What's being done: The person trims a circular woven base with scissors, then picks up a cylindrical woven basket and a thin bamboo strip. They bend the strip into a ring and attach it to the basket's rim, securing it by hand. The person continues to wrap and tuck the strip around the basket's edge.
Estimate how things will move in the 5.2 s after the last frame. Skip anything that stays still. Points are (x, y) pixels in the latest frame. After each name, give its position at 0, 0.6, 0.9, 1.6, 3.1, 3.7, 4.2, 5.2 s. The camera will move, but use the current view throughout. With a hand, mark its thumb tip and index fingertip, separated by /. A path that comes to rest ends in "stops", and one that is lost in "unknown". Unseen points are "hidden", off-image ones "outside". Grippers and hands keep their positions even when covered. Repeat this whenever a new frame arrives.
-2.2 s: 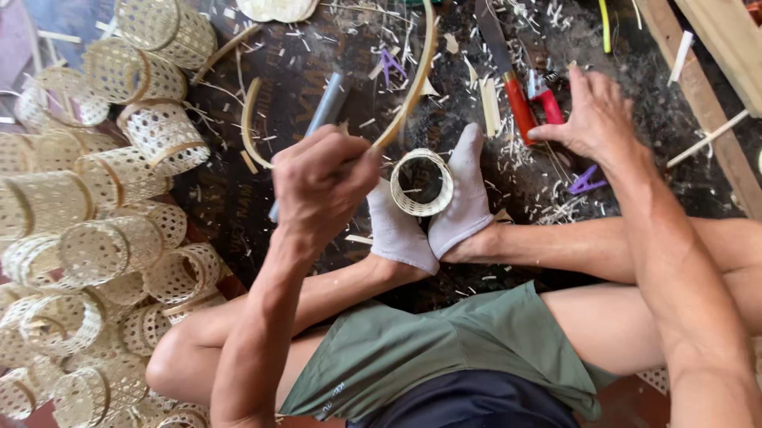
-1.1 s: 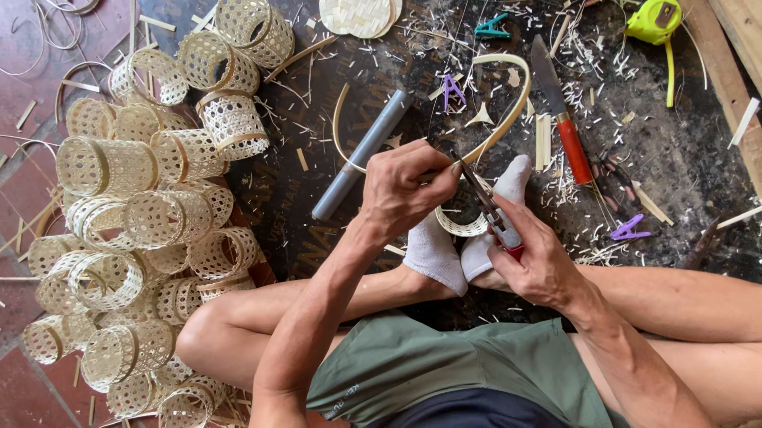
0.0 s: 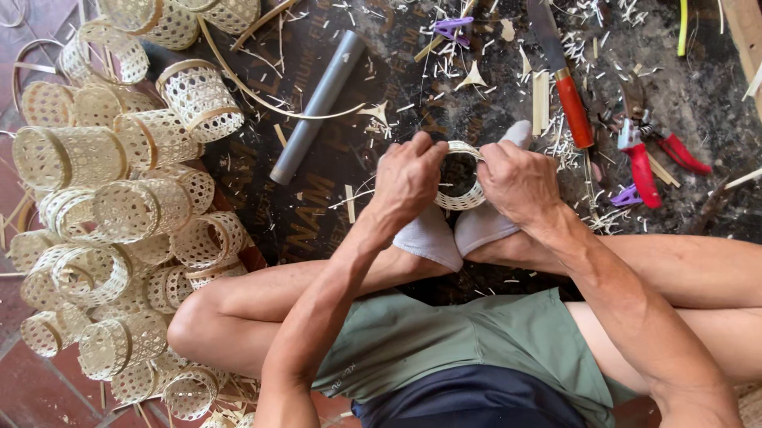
thin bamboo strip: (456, 20) (456, 20) (456, 20) (456, 20) outside (490, 86) (462, 273) (414, 113)
left hand: (438, 162)/(445, 150) (463, 158)/(459, 156) (460, 160)/(457, 157) (450, 156)/(451, 147) (431, 167)/(432, 156) (408, 141)/(425, 139) (388, 237)/(399, 226) (441, 247)/(451, 221)
right hand: (480, 162)/(491, 163) (488, 157)/(492, 164) (480, 157)/(489, 163) (478, 162)/(479, 148) outside (631, 115)/(636, 125) (548, 241)/(542, 233) (490, 242)/(478, 219)

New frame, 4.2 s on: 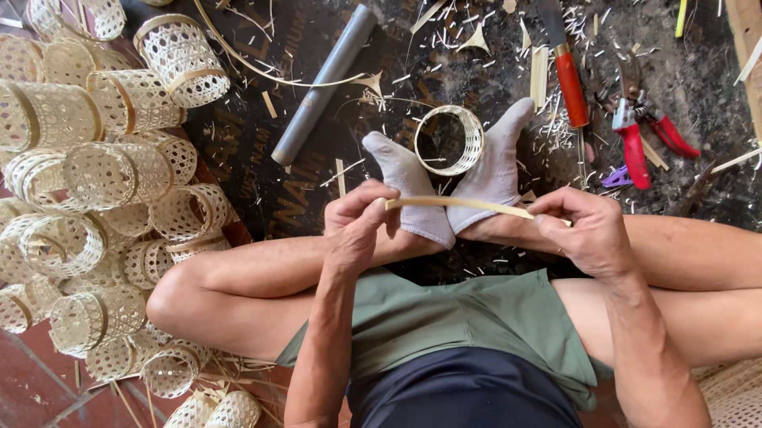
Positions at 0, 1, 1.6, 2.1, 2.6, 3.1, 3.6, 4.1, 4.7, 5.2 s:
cylindrical woven basket: (449, 140) (449, 140) (448, 133) stops
thin bamboo strip: (474, 203) (440, 30) (450, 24) (436, 36) (436, 34) (440, 29) (439, 34) (442, 22) (448, 38) (455, 42)
left hand: (382, 206)/(393, 196) (435, 218)/(447, 192) (431, 177)/(443, 158) (425, 181)/(438, 159) (423, 185)/(442, 162) (431, 179)/(446, 158) (431, 181)/(445, 162) (429, 178)/(444, 157) (431, 172)/(440, 157) (436, 168)/(444, 151)
right hand: (542, 216)/(537, 208) (485, 212)/(474, 188) (474, 188)/(463, 168) (457, 174)/(449, 154) (465, 178)/(455, 163) (467, 173)/(457, 158) (467, 176)/(456, 154) (468, 172)/(457, 151) (462, 163)/(459, 154) (477, 165)/(464, 150)

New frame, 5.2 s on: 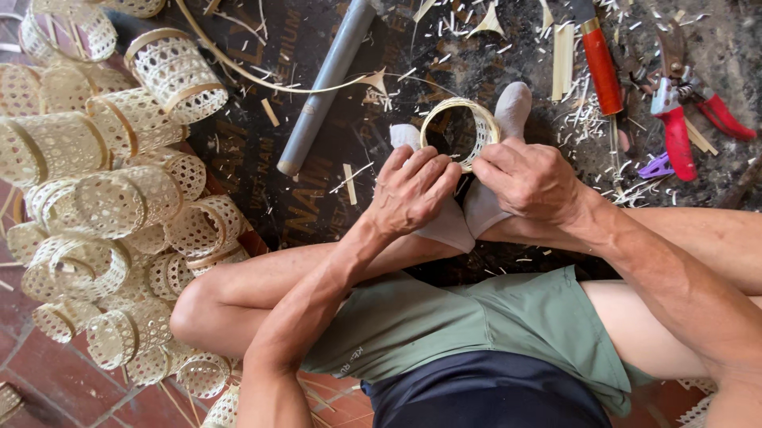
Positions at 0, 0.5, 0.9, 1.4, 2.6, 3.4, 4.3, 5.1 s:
cylindrical woven basket: (460, 134) (461, 134) (463, 135) (458, 132) (455, 127) (461, 128) (455, 168) (480, 178)
thin bamboo strip: (457, 102) (460, 103) (461, 104) (455, 104) (452, 105) (458, 102) (453, 123) (481, 134)
left hand: (448, 180)/(456, 164) (447, 178)/(456, 164) (447, 178)/(458, 162) (450, 173)/(459, 166) (457, 158)/(447, 162) (455, 170)/(457, 163) (451, 170)/(459, 152) (463, 198)/(475, 179)
right hand: (494, 175)/(479, 161) (495, 174)/(481, 163) (491, 175)/(484, 163) (485, 171)/(486, 165) (478, 152)/(491, 150) (486, 159)/(490, 156) (497, 162)/(477, 144) (524, 188)/(511, 169)

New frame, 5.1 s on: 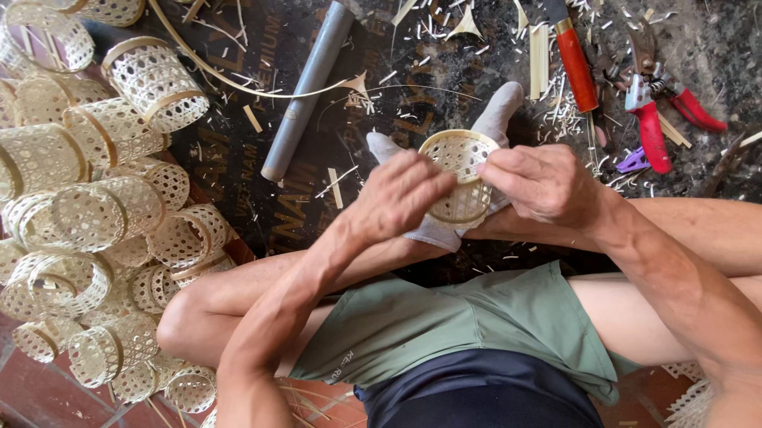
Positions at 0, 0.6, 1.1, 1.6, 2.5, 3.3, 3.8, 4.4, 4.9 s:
cylindrical woven basket: (460, 177) (457, 233) (460, 234) (477, 232) (468, 222) (456, 239) (451, 232) (457, 237) (452, 222)
thin bamboo strip: (458, 134) (451, 196) (453, 193) (468, 195) (459, 184) (442, 211) (445, 200) (452, 210) (453, 190)
left hand: (444, 198)/(454, 178) (449, 248)/(440, 212) (432, 218)/(440, 184) (453, 241)/(456, 181) (437, 212)/(442, 188) (434, 229)/(431, 209) (429, 227)/(424, 205) (440, 230)/(437, 228) (425, 227)/(418, 208)
right hand: (504, 186)/(490, 168) (490, 210)/(482, 198) (472, 201)/(484, 205) (485, 201)/(495, 200) (478, 192)/(490, 190) (452, 209)/(465, 208) (465, 214)/(465, 204) (471, 205)/(479, 213) (484, 205)/(484, 191)

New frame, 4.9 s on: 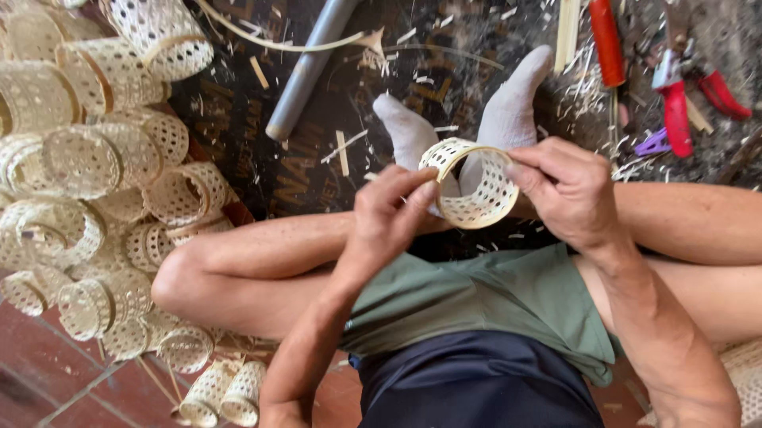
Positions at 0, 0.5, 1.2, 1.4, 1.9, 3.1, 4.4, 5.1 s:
cylindrical woven basket: (469, 183) (466, 188) (456, 184) (451, 191) (457, 178) (463, 149) (454, 87) (459, 88)
thin bamboo strip: (474, 149) (467, 158) (446, 156) (438, 162) (446, 157) (450, 116) (430, 53) (429, 62)
left hand: (440, 186)/(435, 166) (434, 193)/(432, 179) (410, 214)/(409, 182) (408, 207)/(400, 180) (426, 185)/(418, 161) (426, 188)/(415, 144) (395, 104)/(395, 87) (317, 30)/(346, 41)
right hand: (505, 167)/(506, 151) (498, 168)/(496, 160) (493, 175)/(488, 158) (478, 166)/(475, 155) (486, 171)/(481, 155) (482, 177)/(487, 128) (479, 79)/(489, 47) (479, 74)/(485, 44)

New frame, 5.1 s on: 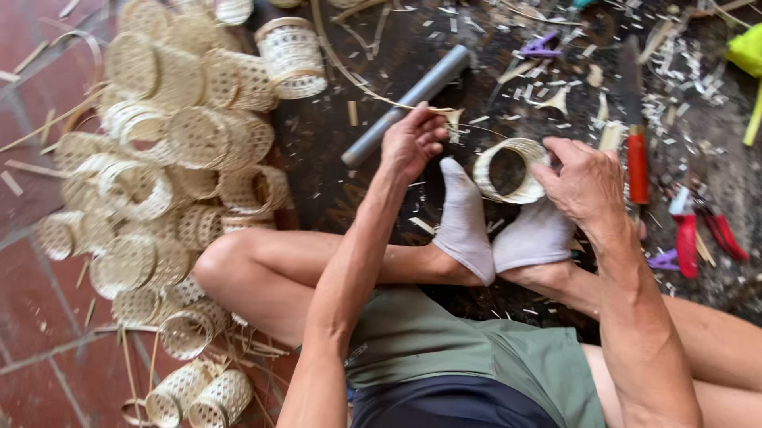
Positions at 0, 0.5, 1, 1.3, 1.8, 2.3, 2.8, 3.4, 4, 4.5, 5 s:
cylindrical woven basket: (512, 171) (573, 31) (523, 11) (523, 11) (523, 11) (523, 11) (523, 11) (523, 11) hidden hidden hidden
thin bamboo strip: (502, 145) (571, 29) outside outside hidden hidden hidden hidden hidden hidden hidden
cylindrical woven basket: (292, 57) (283, 59) (272, 61) (307, 83) (500, 166) (523, 186) stops
thin bamboo strip: (356, 82) (356, 82) (356, 82) (367, 92) (578, 77) (457, 175) (532, 206) (524, 242) (530, 160) stops
left hand: (423, 99)/(439, 112) (271, 86)/(267, 76) (228, 57)/(242, 74) (256, 88)/(260, 87) (489, 146)/(487, 136) (464, 137)/(473, 126) (480, 202)/(484, 191) (422, 184)/(441, 182) (494, 274)/(514, 243) (496, 264)/(522, 233) (489, 236)/(509, 220)
right hand: (541, 165)/(551, 144) (622, 36)/(610, 23) (540, 28)/(533, 24) (424, 113)/(423, 103) (696, 157)/(680, 155) (619, 243)/(614, 235) (672, 180)/(673, 173) (742, 234)/(706, 229) (540, 268)/(550, 246) (544, 261)/(542, 240) (539, 255)/(536, 238)

